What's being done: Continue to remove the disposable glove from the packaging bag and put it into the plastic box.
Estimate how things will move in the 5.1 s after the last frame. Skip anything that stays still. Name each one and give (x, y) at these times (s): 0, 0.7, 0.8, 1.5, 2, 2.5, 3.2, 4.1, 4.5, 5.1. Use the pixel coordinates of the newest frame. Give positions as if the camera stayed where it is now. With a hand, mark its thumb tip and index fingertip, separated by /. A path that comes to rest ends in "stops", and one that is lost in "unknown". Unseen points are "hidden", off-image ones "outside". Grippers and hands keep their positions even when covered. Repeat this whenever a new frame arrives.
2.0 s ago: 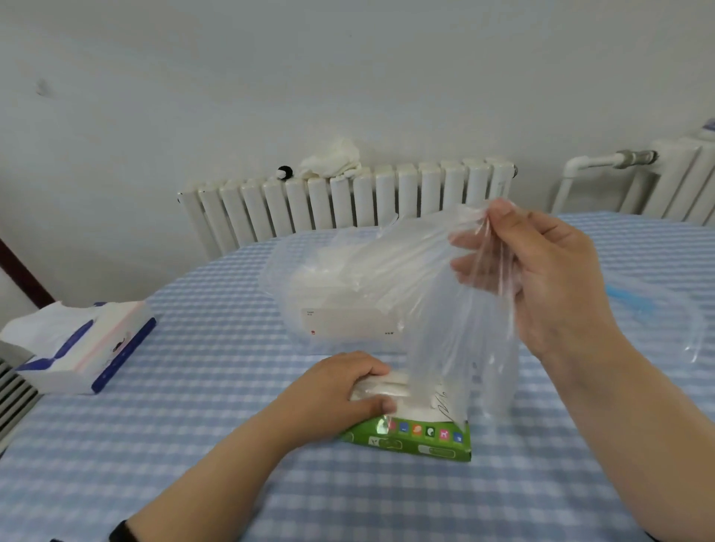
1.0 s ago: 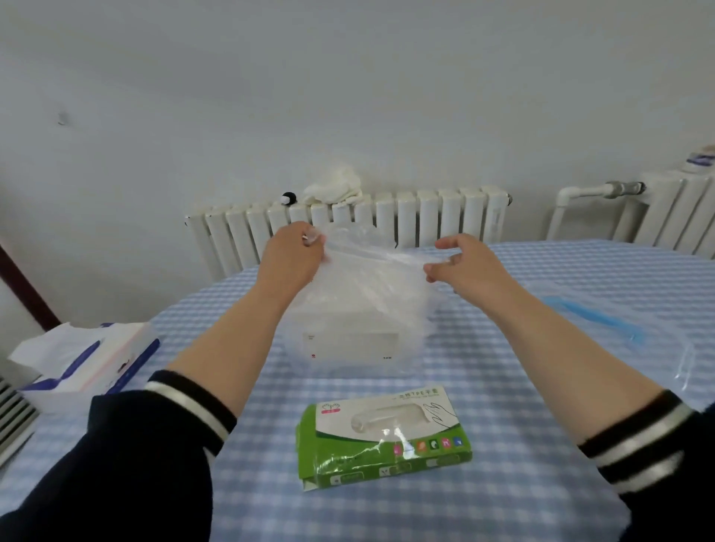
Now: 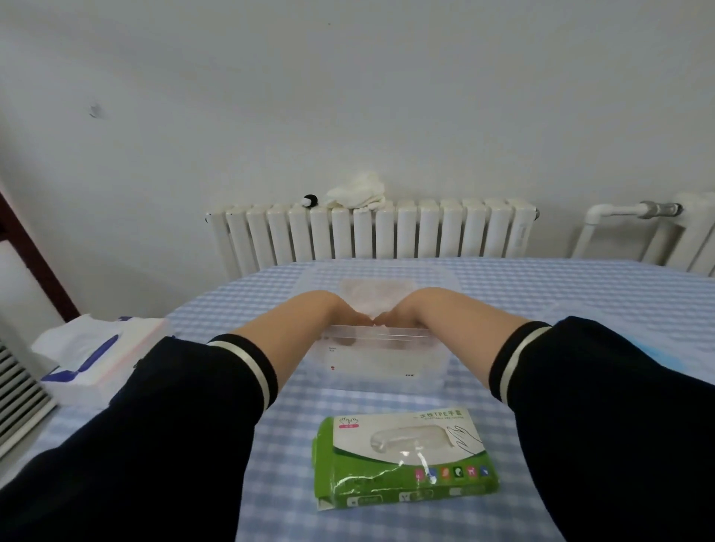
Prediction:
clear disposable glove: hidden hidden hidden hidden hidden hidden (389, 419) (388, 418) (387, 411) (436, 337)
left hand: (376, 335)/(352, 328) (367, 268)/(373, 276) (389, 324)/(387, 325) (415, 488)/(404, 418) (415, 493)/(397, 381) (407, 476)/(402, 402) (405, 476)/(399, 403) (402, 481)/(399, 414) (411, 475)/(399, 408) (408, 481)/(404, 411)
right hand: (387, 333)/(384, 322) (392, 323)/(397, 326) (403, 393)/(398, 385) (386, 420)/(386, 431) (389, 430)/(393, 437) (388, 411)/(388, 419) (392, 401)/(390, 407) (392, 425)/(384, 411) (388, 409)/(395, 417) (468, 292)/(453, 312)

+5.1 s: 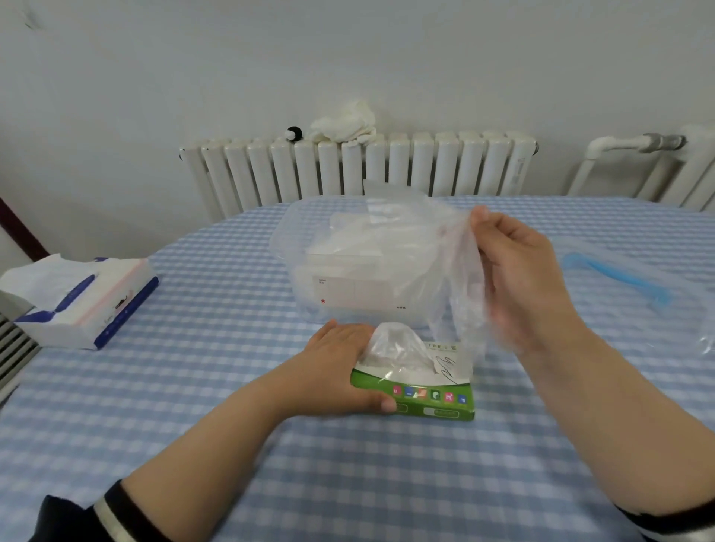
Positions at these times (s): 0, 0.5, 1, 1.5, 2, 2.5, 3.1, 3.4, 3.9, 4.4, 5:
clear disposable glove: (433, 257) (454, 269) (375, 222) (361, 229) (366, 246) (377, 237) stops
left hand: (401, 400)/(396, 340) (410, 225)/(376, 183) (365, 177)/(356, 160) (345, 221)/(343, 182) (342, 263)/(337, 255) (350, 209)/(356, 198) (397, 385)/(396, 328) (400, 394)/(401, 324) (401, 398)/(389, 311) (401, 389)/(388, 306) (406, 393)/(392, 312)
right hand: (468, 212)/(451, 234) (445, 238)/(434, 255) (449, 201)/(408, 224) (369, 247)/(377, 216) (386, 251)/(390, 241) (390, 198)/(382, 199) (395, 362)/(411, 347) (389, 328)/(419, 336) (378, 311)/(382, 324) (386, 302)/(404, 336) (395, 292)/(389, 282)

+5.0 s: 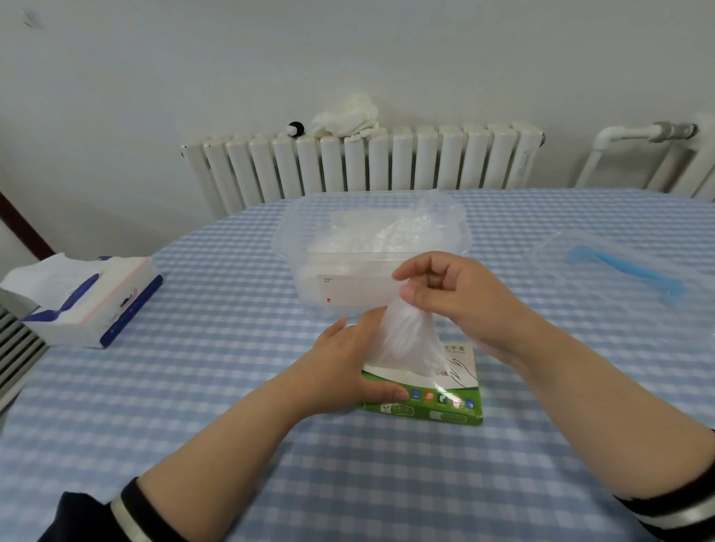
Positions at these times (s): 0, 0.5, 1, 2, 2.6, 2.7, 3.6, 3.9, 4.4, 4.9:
clear disposable glove: (407, 333) (408, 333) (416, 326) (468, 274) (387, 227) (388, 225) (403, 236) (402, 236) (387, 224) (387, 224)
clear disposable glove: hidden hidden hidden (400, 335) (400, 335) (400, 335) (400, 335) (401, 324) (402, 322) (415, 316)
left hand: (412, 390)/(397, 308) (410, 391)/(392, 318) (413, 390)/(391, 314) (445, 188)/(435, 138) (311, 200)/(325, 186) (310, 203)/(327, 194) (399, 269)/(415, 237) (396, 263)/(402, 247) (418, 256)/(386, 257) (418, 383)/(393, 317)
right hand: (400, 289)/(394, 278) (398, 294)/(409, 308) (407, 278)/(402, 283) (443, 168)/(437, 160) (437, 194)/(446, 171) (443, 190)/(450, 166) (451, 227)/(443, 218) (422, 298)/(424, 291) (405, 291)/(415, 292) (425, 259)/(430, 262)

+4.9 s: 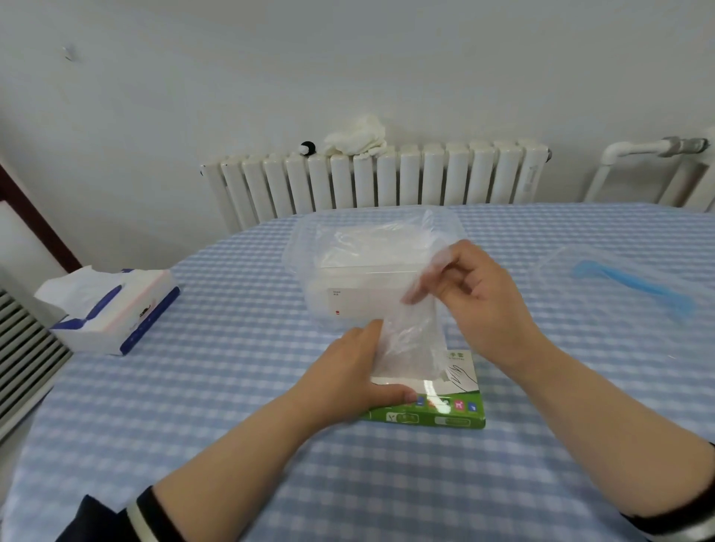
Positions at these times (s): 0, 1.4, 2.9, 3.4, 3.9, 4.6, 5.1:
clear disposable glove: (413, 330) (413, 239) (387, 241) (387, 241) (387, 241) hidden hidden
clear disposable glove: hidden (409, 348) (409, 348) (413, 341) (420, 319) (439, 243) (434, 210)
left hand: (419, 395)/(396, 330) (387, 152)/(399, 156) (375, 227)/(380, 230) (424, 386)/(402, 301) (428, 389)/(404, 307) (409, 221)/(423, 235) (391, 164)/(414, 161)
right hand: (423, 275)/(427, 278) (432, 216)/(438, 184) (427, 244)/(434, 254) (426, 309)/(425, 316) (449, 240)/(448, 258) (520, 187)/(508, 205) (535, 188)/(556, 159)

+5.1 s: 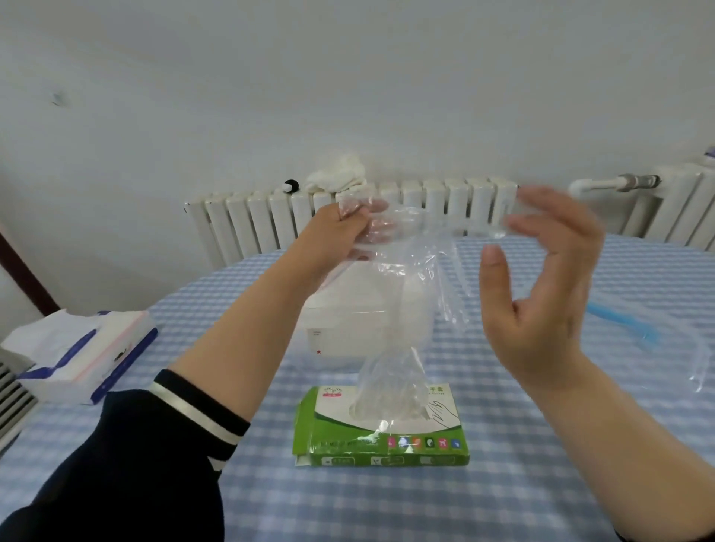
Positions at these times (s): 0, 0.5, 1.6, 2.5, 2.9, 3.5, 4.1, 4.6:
clear disposable glove: (408, 251) (352, 265) (342, 280) (354, 281) (354, 281) hidden hidden hidden
clear disposable glove: (391, 388) (391, 388) (391, 388) (391, 388) (390, 380) (414, 321) (384, 293) (342, 287)
left hand: (366, 209)/(388, 205) (315, 266)/(327, 221) (306, 278)/(305, 269) (377, 332)/(376, 313) (413, 422)/(398, 347) (350, 324)/(402, 321) (337, 231)/(349, 233) (292, 260)/(298, 237)
right hand: (495, 237)/(511, 212) (349, 267)/(368, 293) (347, 289)/(336, 284) (364, 340)/(419, 363) (370, 353)/(381, 363) (422, 262)/(406, 258) (409, 281)/(410, 277) (358, 267)/(362, 250)

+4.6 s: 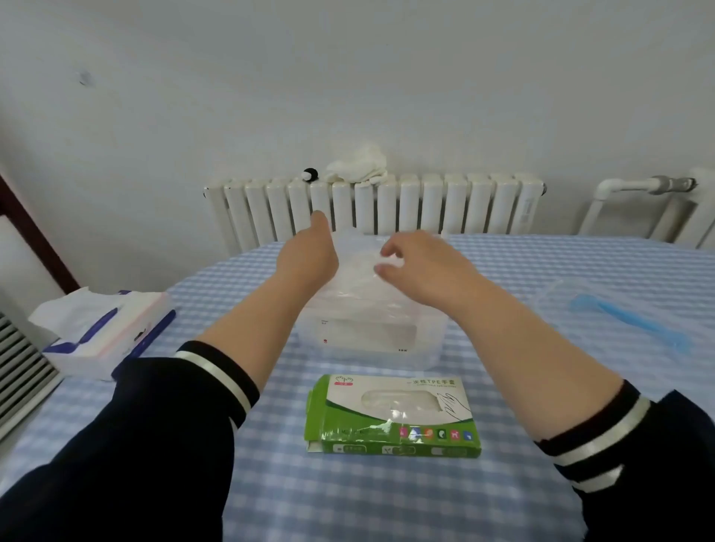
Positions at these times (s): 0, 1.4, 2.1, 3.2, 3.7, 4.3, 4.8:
clear disposable glove: hidden hidden hidden (416, 310) (438, 325) (387, 270) (388, 278)
left hand: (313, 250)/(320, 227) (327, 252)/(329, 254) (406, 440)/(395, 363) (404, 439)/(393, 361) (408, 299)/(389, 279) (346, 233)/(349, 217) (331, 275)/(324, 283)
right hand: (381, 259)/(386, 242) (443, 265)/(402, 263) (395, 408)/(376, 405) (453, 267)/(441, 283) (433, 292)/(423, 305) (503, 249)/(441, 278) (418, 330)/(424, 372)

